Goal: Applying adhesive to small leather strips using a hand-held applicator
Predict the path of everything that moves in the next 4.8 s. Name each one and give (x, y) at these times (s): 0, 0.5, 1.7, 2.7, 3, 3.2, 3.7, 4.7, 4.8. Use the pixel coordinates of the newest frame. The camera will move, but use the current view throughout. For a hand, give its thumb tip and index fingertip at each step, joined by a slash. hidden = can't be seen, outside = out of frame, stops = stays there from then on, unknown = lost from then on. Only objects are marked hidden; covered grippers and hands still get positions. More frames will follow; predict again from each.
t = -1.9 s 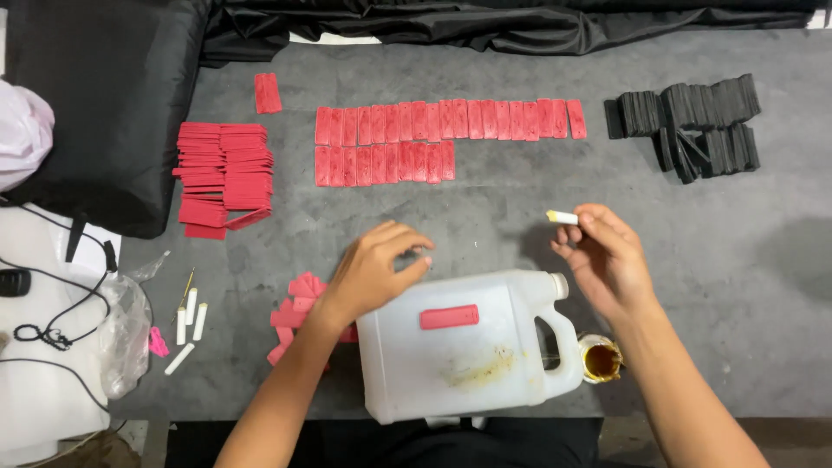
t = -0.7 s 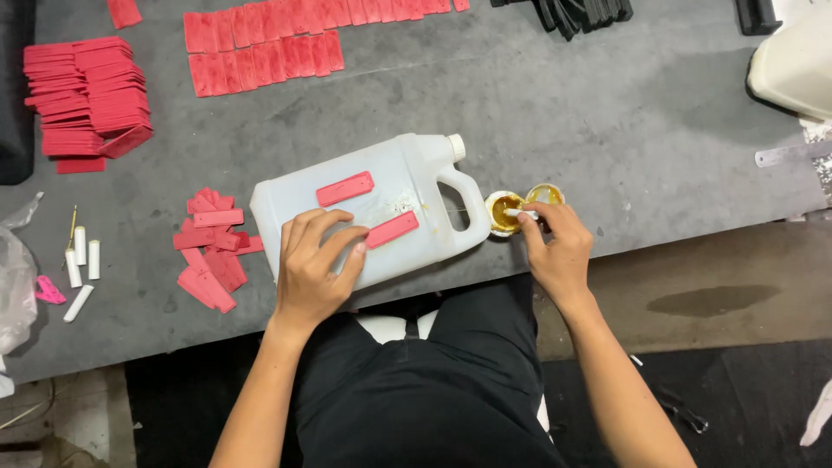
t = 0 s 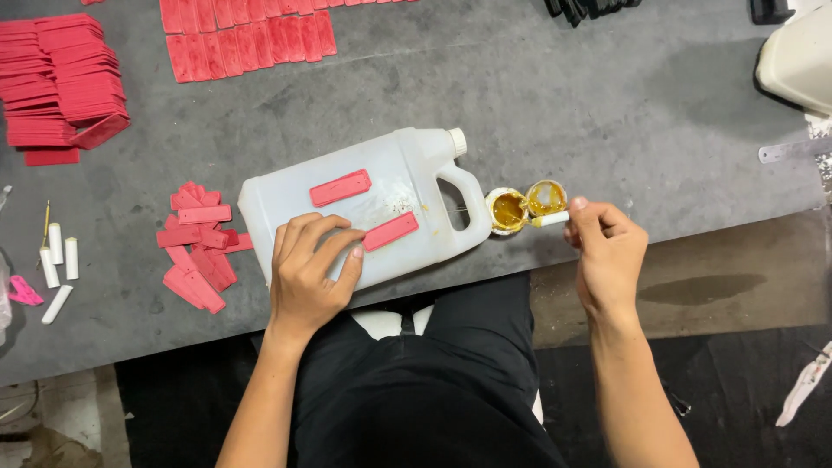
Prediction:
white glue applicator stick: (553, 218) (615, 201) (426, 234) (388, 230) (383, 230) (355, 243) (355, 234) (348, 247) (359, 235)
left hand: (357, 245)/(362, 236) (354, 244)/(359, 235) (353, 251)/(356, 246) (327, 245)/(333, 238) (321, 242)/(328, 237) (318, 242)/(326, 235) (314, 240)/(324, 231) stops
right hand: (578, 199)/(570, 216) (665, 178)/(650, 235) (435, 235)/(437, 226) (394, 233)/(392, 233) (389, 233)/(388, 231) (363, 246)/(361, 244) (361, 236)/(358, 236) (356, 245)/(352, 246) (367, 233)/(361, 232)

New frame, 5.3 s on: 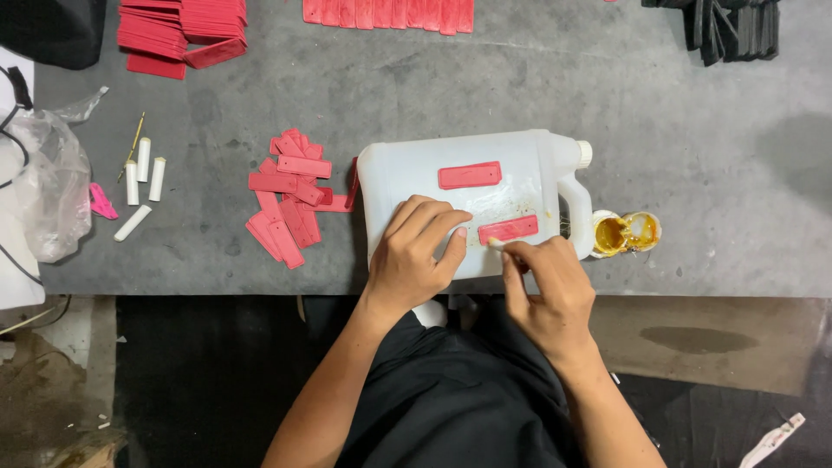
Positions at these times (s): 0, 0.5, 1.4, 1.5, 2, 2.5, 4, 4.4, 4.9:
white glue applicator stick: (499, 244) (490, 250) (531, 221) (536, 221) (556, 239) (636, 243) (738, 287) (547, 229) (521, 241)
left hand: (462, 224)/(470, 219) (462, 224)/(473, 218) (469, 232)/(475, 228) (476, 237)/(479, 232) (486, 245)/(483, 231) (494, 245)/(489, 226) (485, 238)/(485, 226) stops
right hand: (509, 248)/(504, 250) (499, 256)/(492, 258) (538, 223)/(535, 221) (543, 223)/(540, 220) (566, 240)/(567, 240) (637, 240)/(644, 239) (764, 298)/(759, 292) (552, 234)/(551, 225) (526, 249)/(525, 245)

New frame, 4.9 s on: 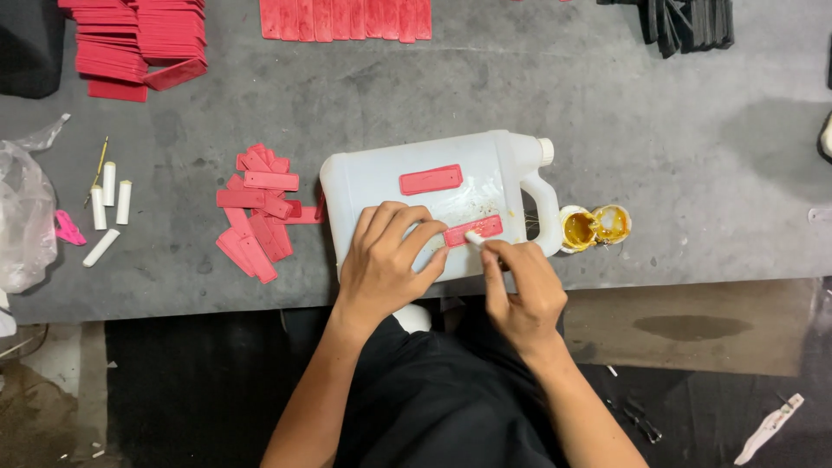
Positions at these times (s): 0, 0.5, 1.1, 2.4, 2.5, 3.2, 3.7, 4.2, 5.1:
white glue applicator stick: (478, 241) (467, 248) (503, 226) (505, 225) (487, 230) (501, 223) (508, 221) (484, 251) (493, 237)
left hand: (445, 242)/(442, 232) (442, 241)/(441, 231) (442, 242)/(440, 233) (445, 241)/(441, 234) (444, 242)/(440, 233) (445, 241)/(441, 233) (446, 242)/(441, 233) (421, 248)/(437, 229) (416, 244)/(432, 225)
right hand: (484, 248)/(483, 244) (471, 254)/(469, 251) (515, 229)/(514, 227) (515, 228)/(510, 227) (499, 236)/(493, 236) (513, 227)/(509, 227) (516, 222)/(512, 223) (491, 251)/(486, 254) (505, 239)/(501, 240)

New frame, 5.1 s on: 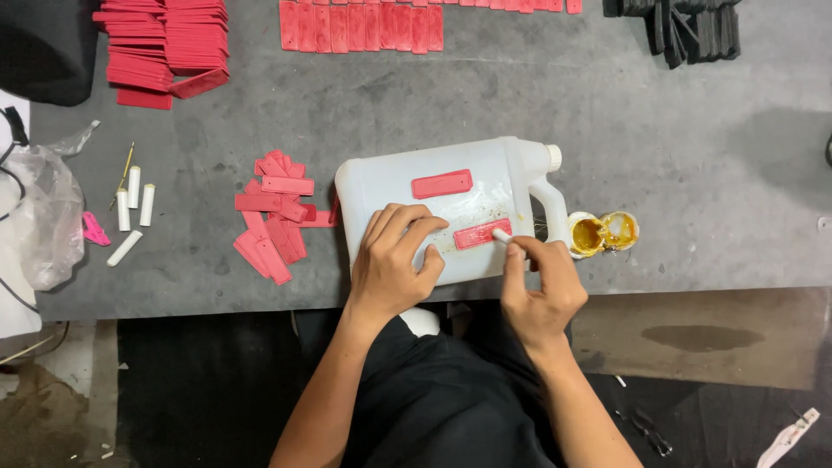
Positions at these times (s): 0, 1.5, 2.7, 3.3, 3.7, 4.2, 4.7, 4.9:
white glue applicator stick: (504, 238) (519, 224) (571, 260) (616, 132) (552, 41) (504, 17) outside outside
red leather strip: (482, 234) (482, 234) (505, 245) (473, 61) (464, 45) (468, 25) (460, 29) (460, 29)
left hand: (429, 245)/(445, 226) (442, 244)/(450, 228) (486, 259)/(480, 247) (460, 73)/(455, 57) (458, 73)/(449, 53) (473, 72)/(448, 52) (452, 89)/(453, 73) (452, 86)/(453, 62)
right hand: (516, 241)/(512, 241) (530, 225)/(526, 225) (590, 266)/(582, 255) (638, 140)/(627, 128) (573, 41)/(564, 34) (521, 15)/(513, 11) outside outside

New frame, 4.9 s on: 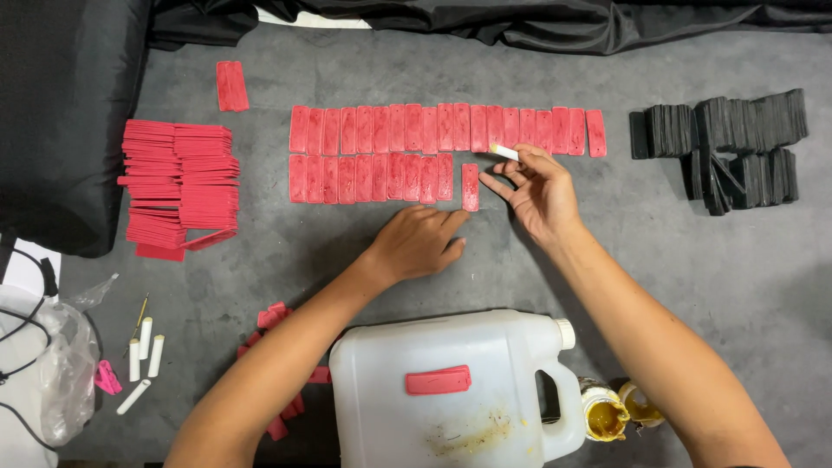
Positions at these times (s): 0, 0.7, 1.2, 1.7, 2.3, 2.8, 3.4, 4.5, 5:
white glue applicator stick: (506, 152) (501, 149) (493, 143) (498, 149) (492, 151) (500, 156) (495, 146) (505, 160) (573, 259)
left hand: (461, 244)/(463, 218) (463, 238)/(468, 207) (459, 240)/(462, 204) (460, 240)/(459, 204) (461, 239)/(478, 201) (464, 237)/(473, 196) (465, 241)/(473, 200) (463, 243)/(462, 209) (444, 318)/(446, 306)
right hand: (523, 154)/(516, 148) (519, 149)/(512, 144) (511, 144)/(504, 139) (515, 151)/(510, 145) (510, 152)/(503, 145) (519, 157)/(511, 151) (514, 147)/(506, 141) (525, 159)/(517, 154) (598, 264)/(590, 254)

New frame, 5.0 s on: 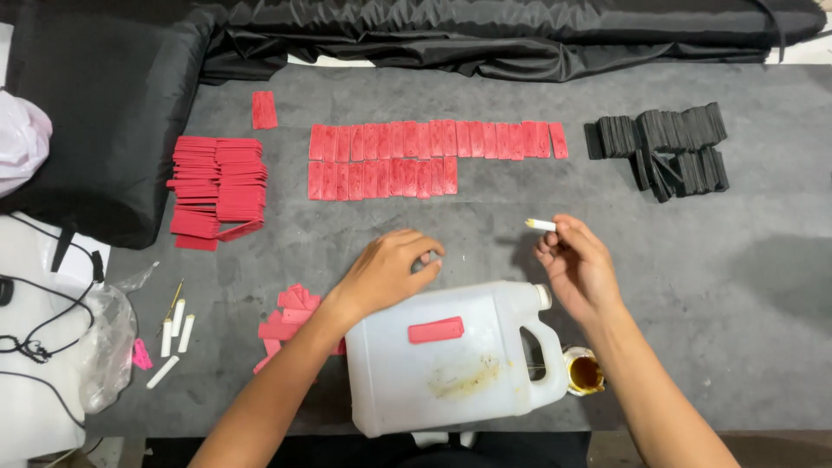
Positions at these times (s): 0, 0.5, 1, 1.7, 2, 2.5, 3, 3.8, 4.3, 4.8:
white glue applicator stick: (542, 225) (623, 374) (639, 407) (596, 373) (608, 384) (685, 412) (665, 414) (588, 425) (482, 393) (486, 396)
red leather strip: (435, 330) (436, 329) (473, 374) stops
left hand: (439, 264)/(440, 257) (426, 350)/(432, 342) (474, 401)/(474, 395) (456, 412)/(460, 399) (454, 410)/(459, 399) (454, 411)/(460, 402) (455, 413)/(460, 394) (452, 415)/(454, 400) (445, 414)/(449, 402) (435, 410)/(437, 404)
right hand: (562, 227)/(555, 220) (644, 383)/(637, 378) (662, 424)/(657, 412) (592, 372)/(600, 369) (616, 375)/(621, 387) (708, 418)/(702, 408) (672, 419)/(678, 413) (602, 430)/(602, 417) (482, 397)/(483, 392) (489, 399)/(487, 397)

